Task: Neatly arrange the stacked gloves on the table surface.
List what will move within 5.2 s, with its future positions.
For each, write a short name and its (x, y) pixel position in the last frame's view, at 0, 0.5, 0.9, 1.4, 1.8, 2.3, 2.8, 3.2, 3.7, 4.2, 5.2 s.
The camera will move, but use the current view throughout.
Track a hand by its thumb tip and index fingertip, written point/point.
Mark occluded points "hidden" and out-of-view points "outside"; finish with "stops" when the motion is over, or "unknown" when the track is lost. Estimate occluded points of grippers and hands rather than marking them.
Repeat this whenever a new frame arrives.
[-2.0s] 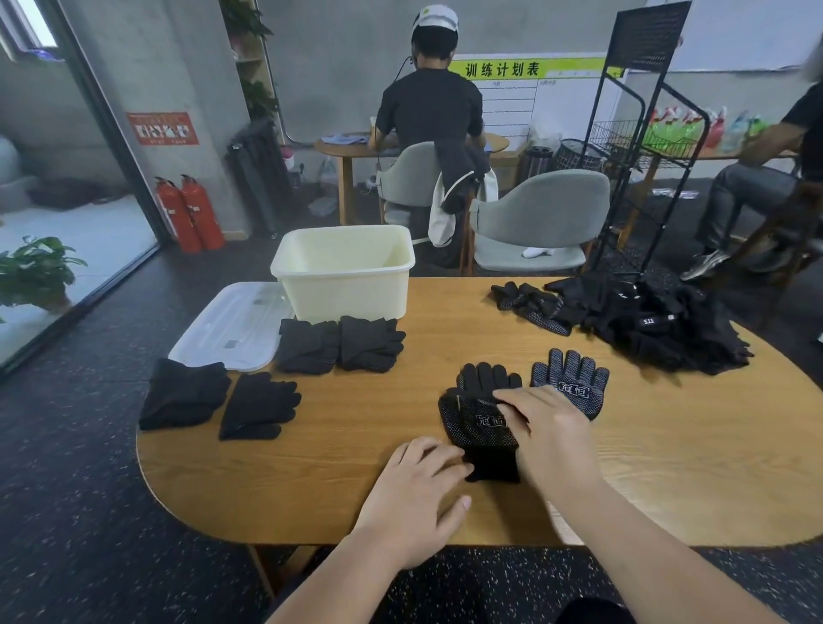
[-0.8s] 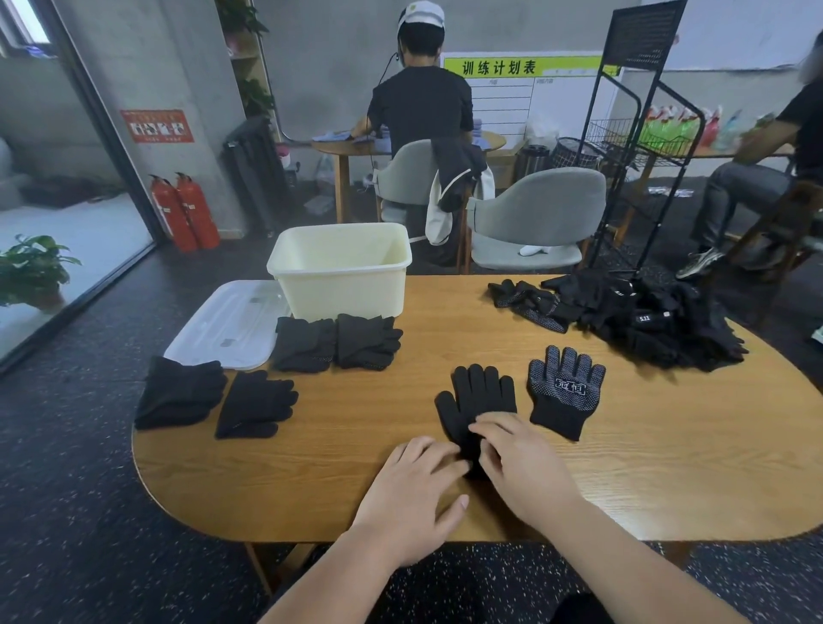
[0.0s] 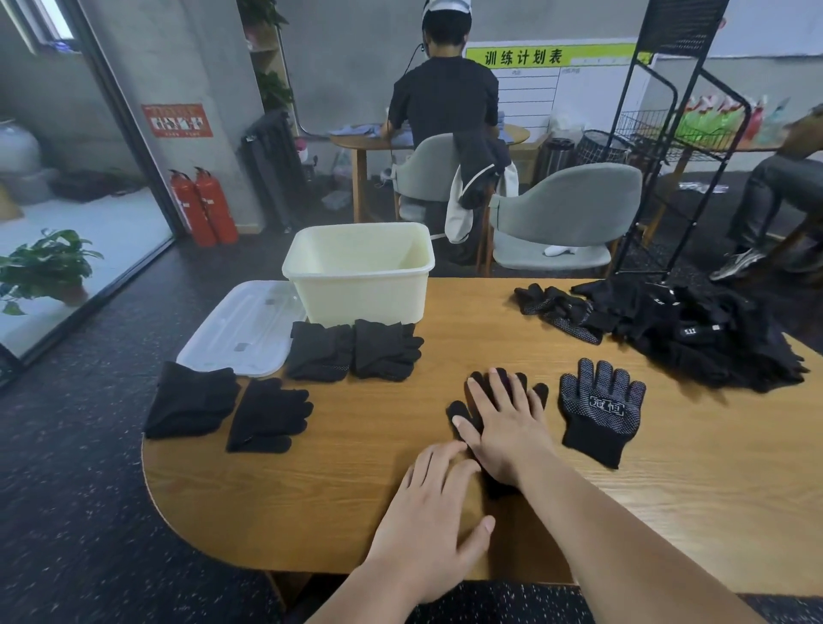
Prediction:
pair of black knit gloves: (495, 418) (487, 449) (483, 461) (488, 456) (488, 451) (488, 450) (493, 459) (493, 463) (491, 455) (497, 447) (405, 487)
left hand: (491, 513)/(478, 465) (484, 502)/(472, 444) (483, 503)/(472, 462) (480, 504)/(476, 479) (466, 489)/(469, 465) (467, 491)/(470, 466) (472, 508)/(483, 487) (470, 489)/(463, 465) (461, 487)/(466, 445) (480, 496)/(471, 439) (378, 478)/(377, 463)
right hand: (461, 411)/(476, 373) (455, 460)/(456, 404) (500, 495)/(498, 459) (508, 512)/(509, 488) (505, 527)/(504, 510) (506, 515)/(506, 506) (525, 501)/(518, 494) (514, 504)/(514, 494) (514, 465)/(519, 448) (486, 491)/(502, 437) (500, 486)/(495, 454)

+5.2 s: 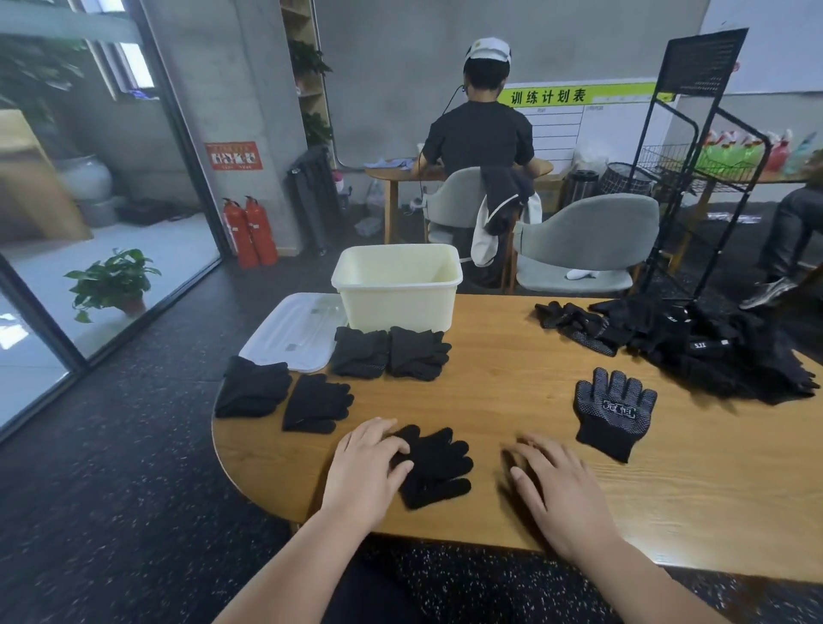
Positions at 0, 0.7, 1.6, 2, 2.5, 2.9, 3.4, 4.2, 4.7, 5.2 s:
pair of black knit gloves: (433, 466) (394, 461) (325, 401) (330, 396) (316, 401) stops
black dotted grip glove: (613, 413) (613, 413) (613, 413) (613, 413) (613, 413) (613, 410) (531, 397) (505, 378) stops
left hand: (410, 456)/(410, 445) (364, 447)/(353, 436) (290, 404)/(296, 378) (347, 419)/(319, 385) (407, 429)/(390, 386) (502, 464)/(491, 417) (527, 454)/(521, 409) (524, 417)/(513, 385) stops
right hand: (517, 466)/(513, 443) (464, 439)/(467, 429) (456, 443)/(464, 433) (456, 441)/(464, 429) (471, 441)/(472, 429) (576, 449)/(594, 429) (548, 437)/(541, 409) (580, 350)/(599, 337) (586, 358)/(603, 343) (591, 361)/(601, 344)

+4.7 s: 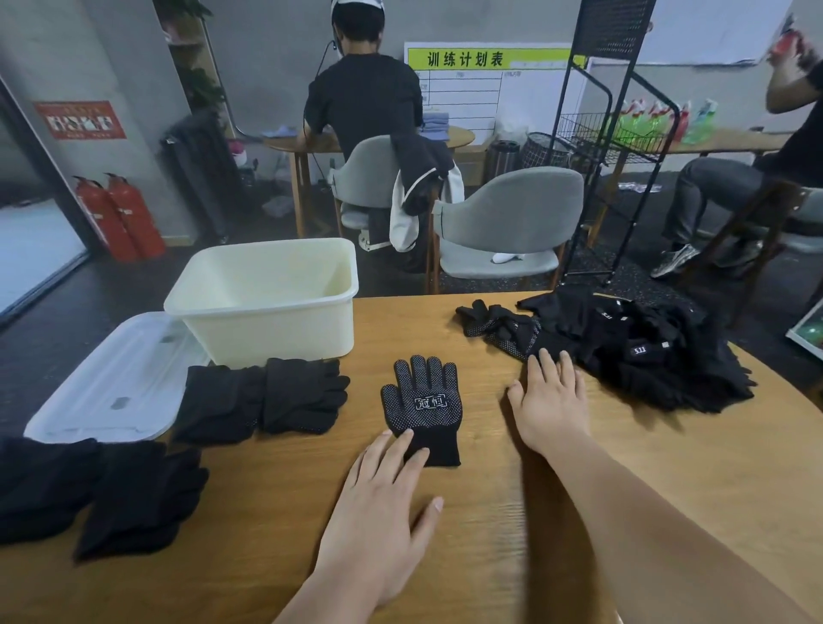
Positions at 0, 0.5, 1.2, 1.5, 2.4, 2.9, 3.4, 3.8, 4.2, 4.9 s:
black dotted grip glove: (424, 408) (424, 408) (424, 408) (424, 408) (393, 475) (388, 478) (387, 471) (388, 472) (387, 473) (405, 498)
black dotted grip glove: (517, 335) (517, 336) (491, 380) (481, 409) (502, 463) (426, 388) stops
black dotted grip glove: hidden hidden (502, 379) (502, 379) (502, 379) (502, 379) (502, 379) (502, 379) (499, 382) (505, 449)
left hand: (440, 490)/(427, 437) (439, 488)/(427, 437) (435, 491)/(424, 444) (433, 495)/(432, 455) (400, 596)/(399, 551) (398, 592)/(395, 561) (415, 548)/(414, 516) (418, 546)/(415, 519) (417, 546)/(415, 517) (427, 566)/(419, 555)
right hand: (517, 378)/(536, 355) (523, 382)/(534, 357) (484, 431)/(483, 421) (476, 483)/(471, 455) (510, 397)/(490, 388) (446, 471)/(433, 432) (439, 464)/(440, 425) (490, 419)/(491, 397) (497, 419)/(505, 383) (510, 475)/(506, 444)

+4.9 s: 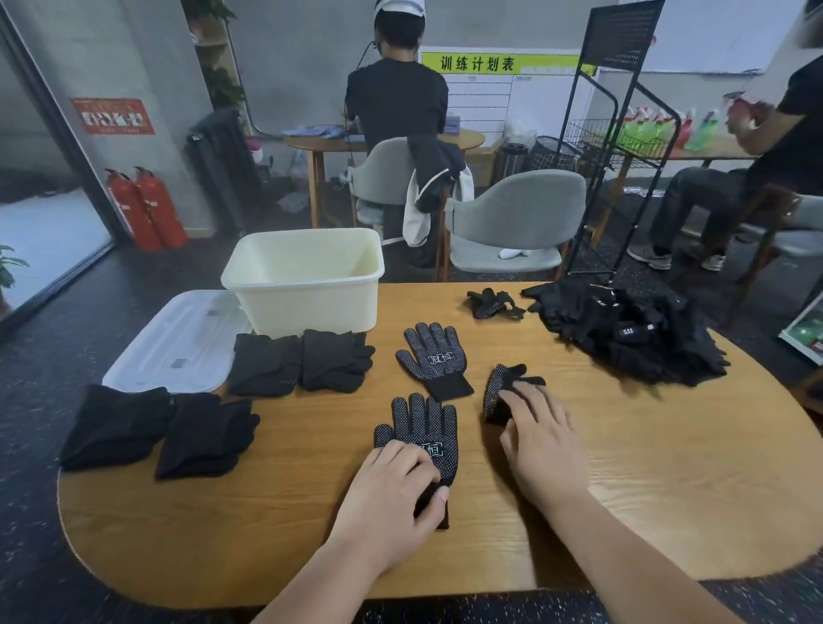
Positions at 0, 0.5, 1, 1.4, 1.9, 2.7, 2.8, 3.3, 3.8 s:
black dotted grip glove: (423, 444) (421, 457) (417, 472) (414, 470) (415, 479) (419, 474) (418, 475) (431, 491) (442, 497)
black dotted grip glove: (509, 391) (513, 436) (530, 510) (522, 382) (511, 474) (510, 451) (514, 460) (523, 493) (525, 489)
left hand: (444, 487)/(436, 482) (444, 493)/(436, 485) (435, 513)/(437, 487) (435, 511)/(438, 484) (431, 508)/(434, 465) (449, 509)/(446, 452) (450, 511)/(445, 453) (443, 514)/(443, 471) (417, 511)/(415, 485)
right hand: (512, 426)/(509, 402) (518, 467)/(513, 443) (508, 418)/(501, 410) (524, 369)/(517, 357) (489, 502)/(486, 459) (466, 454)/(484, 408) (467, 466)/(487, 418) (514, 516)/(498, 489) (535, 516)/(567, 514)

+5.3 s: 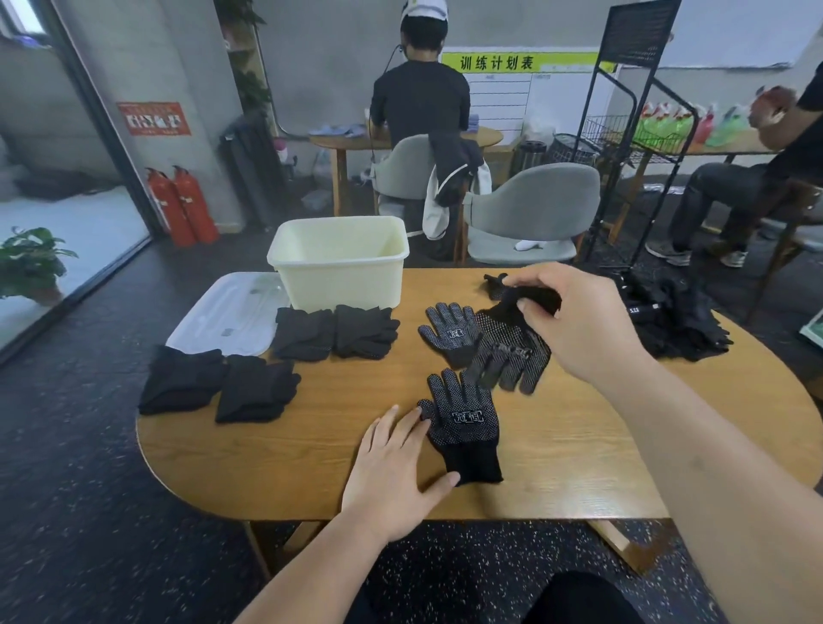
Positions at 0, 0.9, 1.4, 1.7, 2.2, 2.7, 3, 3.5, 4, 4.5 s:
black dotted grip glove: (512, 340) (462, 414) (463, 416) (459, 414) (455, 430) (465, 434) (466, 445) (472, 441) (473, 436) (468, 430)
left hand: (456, 465)/(426, 413) (455, 468)/(419, 395) (453, 470)/(433, 413) (453, 460)/(430, 413) (455, 469)/(430, 415) (438, 452)/(425, 410) (446, 462)/(435, 419) (460, 471)/(437, 412) (457, 486)/(457, 466) (453, 478)/(451, 466)
right hand: (528, 305)/(509, 284) (479, 488)/(460, 469) (480, 489)/(463, 476) (473, 459)/(459, 443) (445, 403)/(451, 374) (435, 418)/(449, 379) (465, 420)/(467, 389) (486, 459)/(492, 409) (487, 496)/(483, 469) (486, 487)/(485, 472)

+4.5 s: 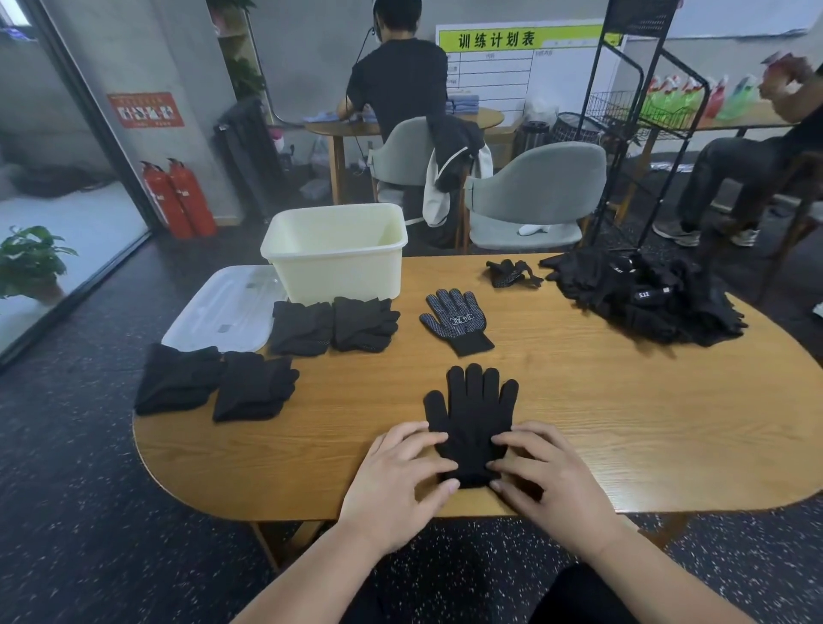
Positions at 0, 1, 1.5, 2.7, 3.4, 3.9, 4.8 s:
black dotted grip glove: hidden (478, 421) (484, 420) (416, 423) (367, 417) (356, 418) (256, 381)
black dotted grip glove: (472, 425) (478, 416) (484, 414) (421, 423) (367, 417) (356, 418) (262, 380)
left hand: (457, 475)/(455, 462) (461, 423)/(453, 398) (462, 433)/(466, 416) (405, 440)/(407, 431) (349, 423)/(343, 413) (333, 408)/(316, 380) (221, 388)/(226, 358)
right hand: (492, 482)/(490, 467) (502, 421)/(504, 401) (504, 425)/(508, 405) (497, 442)/(486, 407) (388, 442)/(383, 408) (398, 430)/(389, 400) (391, 434)/(390, 412)

